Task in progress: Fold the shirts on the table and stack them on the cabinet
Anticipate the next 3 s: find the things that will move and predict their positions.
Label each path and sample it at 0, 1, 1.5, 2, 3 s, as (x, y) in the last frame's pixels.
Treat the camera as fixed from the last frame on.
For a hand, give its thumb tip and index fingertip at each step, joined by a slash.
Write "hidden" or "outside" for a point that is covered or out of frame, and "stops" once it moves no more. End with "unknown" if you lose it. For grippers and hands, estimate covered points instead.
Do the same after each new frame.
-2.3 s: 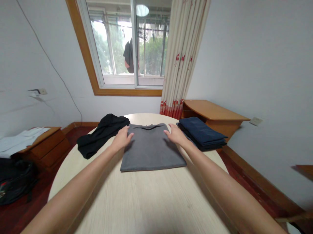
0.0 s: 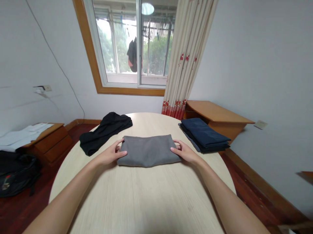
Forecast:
gray shirt: (149, 151) (149, 147) (149, 147) (148, 148) (148, 157)
left hand: (127, 154)/(126, 141) (124, 158)/(125, 145) (130, 140)/(128, 141) (140, 152)/(135, 143) (125, 141)/(124, 147)
right hand: (170, 150)/(171, 144) (176, 156)/(172, 144) (169, 144)/(171, 137) (161, 148)/(164, 140) (161, 150)/(168, 153)

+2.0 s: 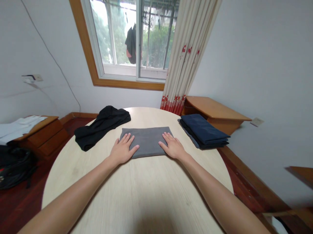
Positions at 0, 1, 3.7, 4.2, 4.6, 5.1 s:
gray shirt: (147, 142) (147, 151) (196, 124) (207, 129) stops
black polo shirt: (103, 126) (103, 126) (103, 126) (106, 122) (111, 122) (143, 162)
left hand: (138, 146)/(134, 137) (123, 134)/(122, 140) (138, 148)/(140, 147) (105, 132)/(95, 126) (107, 131)/(107, 133) (124, 181)/(140, 159)
right hand: (160, 142)/(163, 135) (160, 145)/(167, 147) (194, 116)/(194, 117) (156, 144)/(156, 137) (157, 144)/(156, 138) (156, 151)/(155, 137)

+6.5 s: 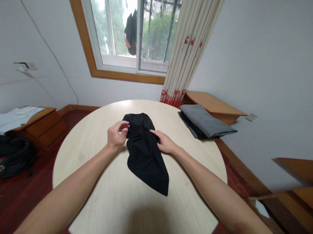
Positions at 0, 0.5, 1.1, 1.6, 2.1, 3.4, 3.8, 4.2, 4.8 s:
black polo shirt: (144, 149) (145, 152) (140, 143) (140, 142) (138, 151) (136, 145) (135, 142) (141, 147) (145, 161)
left hand: (127, 127)/(129, 124) (142, 141)/(141, 128) (113, 116)/(113, 118) (116, 113)/(119, 116) (135, 141)/(135, 135) (106, 124)/(104, 121) (101, 118)/(99, 119) unknown
right hand: (153, 142)/(148, 130) (152, 144)/(146, 134) (162, 132)/(162, 126) (174, 122)/(175, 128) unknown

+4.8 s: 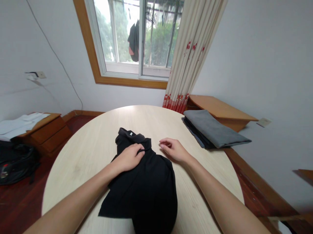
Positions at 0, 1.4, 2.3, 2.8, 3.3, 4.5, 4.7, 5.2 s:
black polo shirt: (144, 182) (148, 172) (149, 171) (149, 173) (149, 131) (144, 143) (144, 144) (145, 140)
left hand: (145, 152)/(145, 154) (123, 131)/(122, 131) (110, 127)/(112, 126) (116, 127)/(114, 128) (94, 70)/(97, 75) (112, 153)/(116, 135) (115, 160)/(125, 137) (130, 151)/(133, 146)
right hand: (160, 146)/(158, 143) (180, 135)/(181, 125) (190, 130)/(188, 130) (186, 127)/(185, 131) (219, 63)/(211, 63) (179, 148)/(181, 146) (171, 151)/(173, 153) (168, 163)/(159, 153)

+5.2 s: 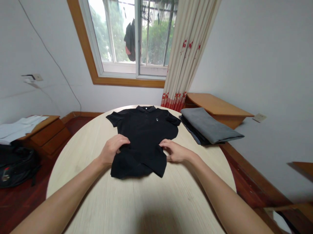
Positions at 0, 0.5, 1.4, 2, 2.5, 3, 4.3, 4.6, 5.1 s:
black polo shirt: (143, 138) (142, 133) (143, 132) (145, 154) (144, 154) (145, 151) (147, 163) stops
right hand: (165, 160)/(157, 151) (162, 151)/(163, 152) (190, 123)/(190, 128) (196, 155)/(192, 154) (173, 139)/(171, 144) (183, 128)/(181, 138) (189, 151)/(192, 150) (172, 130)/(169, 129) (179, 131)/(178, 130)

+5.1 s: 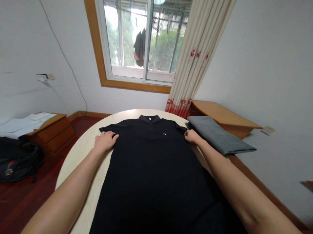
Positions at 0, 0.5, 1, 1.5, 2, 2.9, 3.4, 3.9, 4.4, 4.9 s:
black polo shirt: (151, 168) (149, 169) (148, 163) (148, 163) (148, 157) (148, 163) (148, 163) (148, 163) (150, 180) (149, 193)
left hand: (118, 134)/(116, 134) (114, 139)/(111, 134) (130, 129)/(126, 125) (130, 122)/(126, 118) (136, 121)/(133, 117) (137, 140)/(137, 134) (123, 185)/(127, 168) outside/(95, 227) outside (141, 183)/(142, 174)
right hand: (186, 138)/(184, 137) (185, 138)/(188, 136) (166, 132)/(172, 126) (167, 122)/(172, 120) (164, 120)/(168, 118) (165, 138)/(166, 133) (184, 170)/(183, 159) (207, 202)/(200, 182) outside/(219, 229) (167, 172)/(164, 153)

